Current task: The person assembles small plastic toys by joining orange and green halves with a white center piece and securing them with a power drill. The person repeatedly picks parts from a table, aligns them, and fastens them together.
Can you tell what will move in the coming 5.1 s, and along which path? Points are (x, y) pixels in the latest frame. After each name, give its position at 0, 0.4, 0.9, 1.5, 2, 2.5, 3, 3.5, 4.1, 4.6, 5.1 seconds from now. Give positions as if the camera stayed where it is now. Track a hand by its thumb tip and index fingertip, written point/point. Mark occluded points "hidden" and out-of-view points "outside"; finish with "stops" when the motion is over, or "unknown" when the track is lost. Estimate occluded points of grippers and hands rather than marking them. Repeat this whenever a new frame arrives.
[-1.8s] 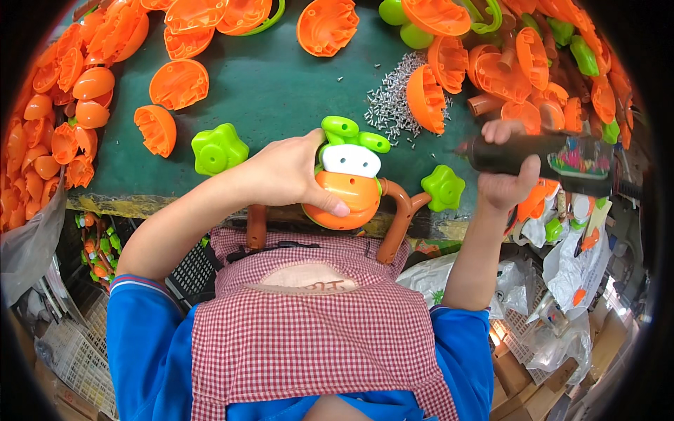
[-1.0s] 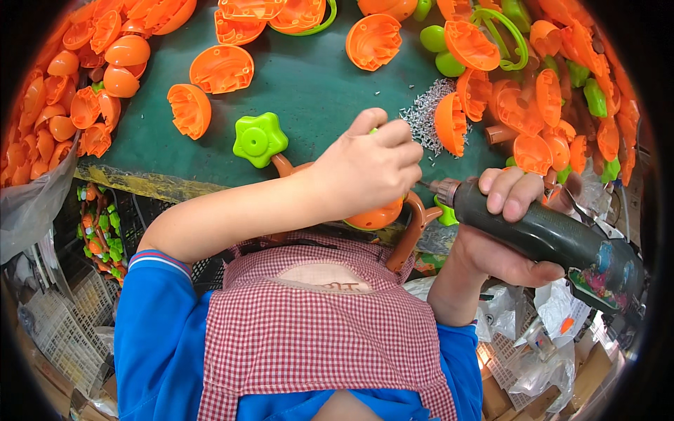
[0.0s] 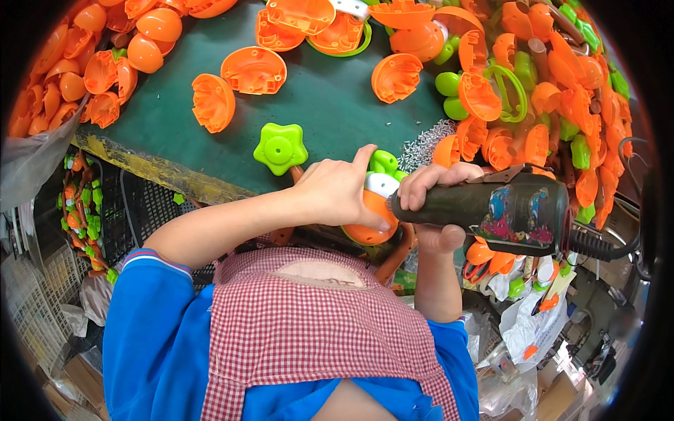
black electric screwdriver: (487, 208) (503, 230) (525, 239) (520, 276) (494, 257) (508, 222) (529, 254) (527, 284) (470, 300) (520, 256) (525, 189)
left hand: (382, 231)/(366, 149) (378, 227)/(365, 144) (402, 190)/(407, 180) (371, 231)/(395, 197) (373, 235)/(396, 202) (390, 234)/(399, 193) (420, 191)/(425, 180) (371, 225)/(401, 192) (364, 232)/(391, 203) (374, 212)/(389, 182) (387, 152)/(388, 144)
right hand: (458, 244)/(450, 165) (495, 271)/(488, 147) (522, 269)/(538, 187) (514, 327)/(539, 216) (469, 295)/(473, 213) (498, 242)/(508, 174) (526, 288)/(546, 201) (521, 333)/(554, 231) (419, 334)/(427, 246) (510, 280)/(512, 158) (539, 241)/(541, 131)

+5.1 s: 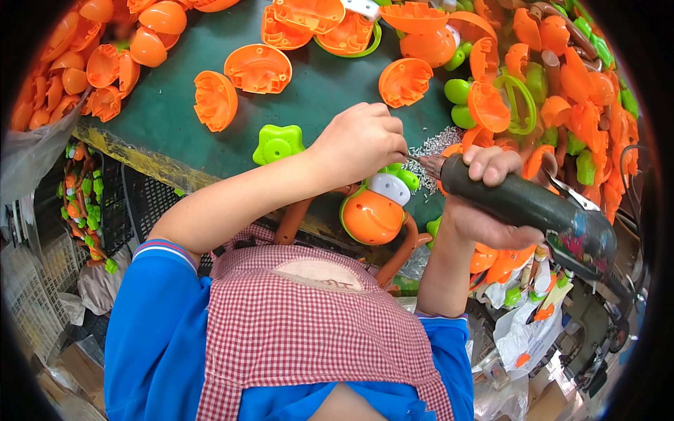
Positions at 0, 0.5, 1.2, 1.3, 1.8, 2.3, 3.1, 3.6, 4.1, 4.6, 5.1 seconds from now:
black electric screwdriver: (529, 208) (518, 254) (498, 260) (490, 260) (458, 218) (565, 286) (525, 262) (513, 261) (531, 253) (543, 236) (543, 236)
assembled orange toy with brown arms: (375, 208) (375, 208) (379, 207) (380, 206) (376, 210) (396, 190) (163, 253) hidden hidden hidden hidden
green ring with white eye piece: hidden hidden hidden hidden hidden hidden hidden hidden hidden outside (334, 147)
left hand: (391, 157)/(393, 150) (387, 196)/(394, 183) (366, 236)/(364, 168) (366, 239)/(360, 176) (368, 240)/(354, 191) (415, 194)/(392, 154) (141, 190)/(138, 185) outside outside outside (309, 201)/(322, 186)
right hand: (537, 262)/(550, 152) (519, 326)/(557, 199) (481, 340)/(511, 177) (457, 332)/(487, 168) (410, 272)/(396, 170) (575, 349)/(608, 257) (526, 269)/(512, 242) (499, 250)/(514, 253) (474, 207)/(485, 200) (488, 173)/(495, 166) (490, 243)/(500, 245)

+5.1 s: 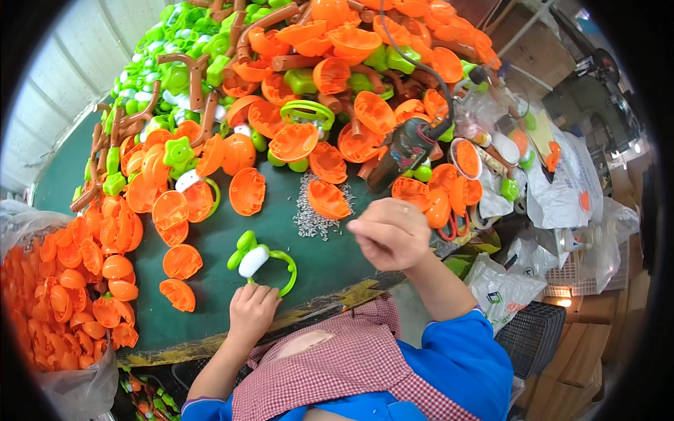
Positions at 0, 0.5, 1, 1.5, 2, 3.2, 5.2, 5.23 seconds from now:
green ring with white eye piece: (261, 263) (261, 259) (272, 265) (272, 258) (244, 283) (300, 266) (309, 268) (309, 269)
brown branch with green star: hidden hidden (294, 6) (256, 179) (351, 254) (347, 255) (348, 259) (349, 260)
left hand: (280, 305)/(276, 290) (277, 298)/(276, 293) (280, 301)/(282, 292) (286, 300)/(284, 297) (256, 318)/(226, 298) (313, 306)/(305, 307) (274, 294)/(271, 279) (274, 296)/(272, 280)
right hand: (362, 221)/(356, 218) (358, 119)/(350, 115) (289, 19)/(289, 15) (273, 199)/(273, 173) (357, 277)/(354, 259) (341, 288)/(334, 274) (336, 299)/(328, 297) (336, 300)/(328, 298)

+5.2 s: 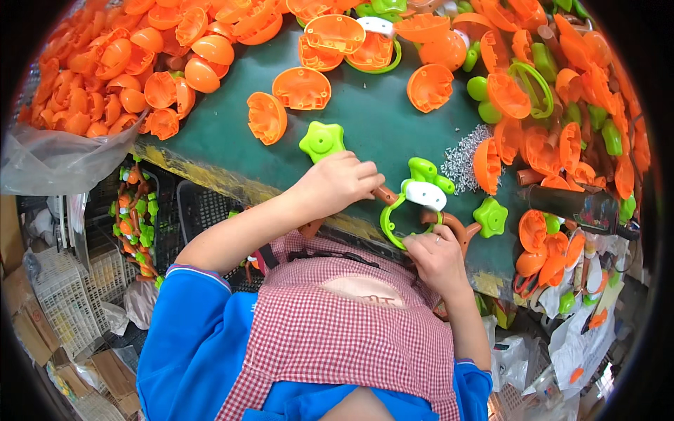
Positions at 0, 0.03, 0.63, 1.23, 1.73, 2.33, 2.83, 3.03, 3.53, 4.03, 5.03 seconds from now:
green ring with white eye piece: (418, 202) (418, 203) (422, 203) (420, 201) (419, 209) (419, 209) (419, 209) (419, 209) (432, 189) (425, 196) (421, 201)
brown branch with green star: (463, 230) (463, 232) (460, 233) (464, 230) (499, 236) (499, 236) (499, 236) (499, 236) (476, 235) (473, 245) (455, 245)
brown branch with green star: (332, 181) (331, 182) (323, 197) (341, 187) (341, 187) (341, 187) (341, 187) (340, 183) (351, 199) (343, 198) (342, 206)
orange back half shell: (258, 23) (258, 23) (258, 23) (292, 7) (452, 153) (462, 169) (429, 230) (482, 236) (404, 268) (398, 221) (399, 226)
left hand: (365, 196)/(377, 180) (363, 197)/(377, 182) (377, 202)/(398, 172) (275, 3)/(286, 1) (468, 138)/(448, 117) (488, 122)/(470, 139) (433, 237)/(448, 197) (399, 201)/(395, 164) (433, 171)/(416, 185) (426, 180)/(416, 182) (422, 191)/(412, 192)
right hand: (413, 251)/(409, 243) (413, 251)/(408, 244) (409, 249)/(405, 236) (420, 247)/(423, 237) (456, 177)/(452, 139) (468, 170)/(455, 178) (448, 219)/(453, 200) (488, 232)/(493, 225) (425, 264)/(419, 239) (421, 241)/(404, 217) (475, 167)/(499, 145)

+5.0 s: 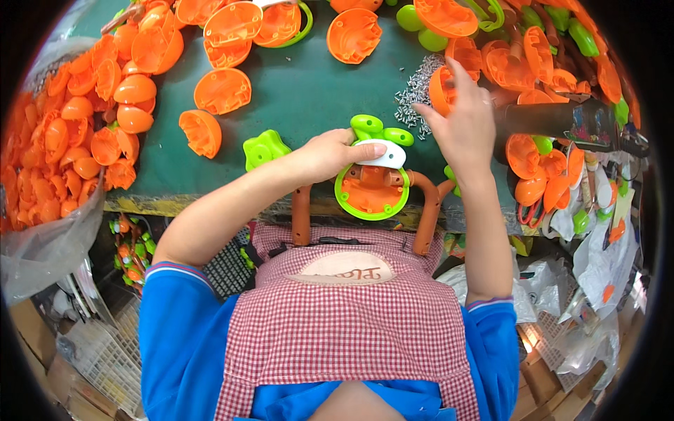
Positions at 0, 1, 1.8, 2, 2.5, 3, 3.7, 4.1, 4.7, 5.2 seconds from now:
black electric screwdriver: (563, 123) (563, 123) (552, 116) (552, 117) (563, 140) (566, 128) (553, 139) (546, 139) (468, 126) (461, 111)
green ring with white eye piece: (377, 161) (380, 151) (376, 143) (380, 141) (385, 143) (385, 143) (385, 143) (385, 143) (379, 141) (382, 146)
brown branch with green star: (433, 196) (456, 184) (433, 191) (434, 188) (435, 189) (435, 189) (435, 189) (435, 189) (428, 200) (428, 199)
brown branch with green star: (300, 193) (301, 195) (300, 189) (301, 188) (299, 192) (299, 192) (299, 192) (299, 192) (296, 181) (296, 179)
orange face half shell: (441, 91) (370, 190) (375, 182) (375, 183) (375, 182) (375, 182) (375, 182) (375, 182) (376, 182) (379, 186)
left hand: (381, 148)/(375, 150) (391, 144)/(371, 160) (366, 184)/(361, 128) (362, 196)/(374, 167) (416, 127)/(417, 106) (432, 116)/(432, 107) (413, 122)/(418, 112) (398, 149)/(390, 86) (397, 182)/(354, 117) (397, 185)/(356, 117)
right hand: (432, 104)/(449, 71) (378, 216)/(388, 171) (563, 124)/(554, 98) (558, 123)/(539, 81) (584, 160)/(557, 78) (583, 165)/(558, 73) (587, 216)/(559, 67) (587, 226)/(548, 56) (487, 196)/(421, 66) (506, 190)/(410, 71)

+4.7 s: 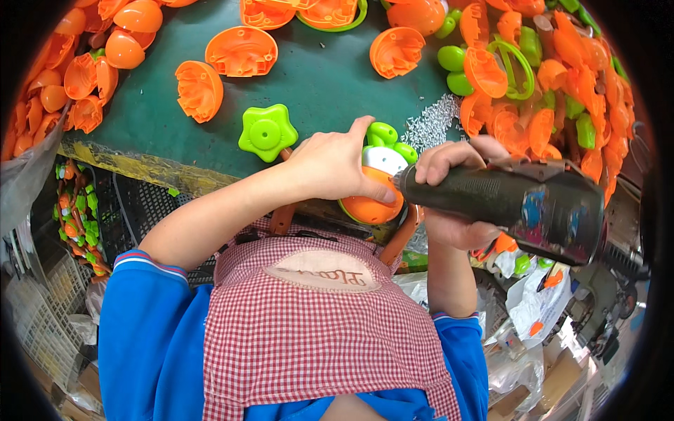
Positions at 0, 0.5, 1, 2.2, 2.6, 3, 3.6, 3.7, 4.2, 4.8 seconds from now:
black electric screwdriver: (505, 202) (498, 179) (538, 142) (525, 265) (511, 249) (528, 243) (549, 225) (552, 226) (529, 298) (473, 319)
green ring with white eye piece: (384, 159) (384, 163) (386, 166) (389, 161) (393, 165) (391, 161) (395, 174) (395, 174) (388, 161) (393, 159)
brown branch with green star: (408, 223) (409, 224) (417, 216) (411, 224) (404, 233) (413, 220) (418, 215) (418, 215) (411, 220) (401, 241)
brown branch with green star: (292, 174) (289, 170) (289, 196) (292, 169) (294, 172) (294, 169) (284, 199) (284, 199) (294, 164) (294, 165)
orange face half shell: (371, 197) (371, 201) (372, 198) (381, 196) (385, 200) (382, 196) (367, 197) (367, 197) (378, 194) (382, 194)
left hand: (391, 202)/(359, 124) (389, 205)/(362, 125) (390, 123)/(396, 111) (375, 218)/(399, 184) (380, 219)/(400, 188) (384, 217)/(399, 180) (429, 163)/(431, 150) (430, 162)/(433, 148) (360, 212)/(398, 182) (366, 215)/(399, 181)
right hand: (497, 254)/(475, 125) (503, 249)/(465, 124) (550, 176)/(535, 92) (515, 328)/(542, 196) (488, 274)/(488, 209) (515, 293)/(527, 182) (543, 277)/(563, 178) (545, 281)/(567, 180) (521, 341)/(556, 229) (437, 336)/(451, 237)

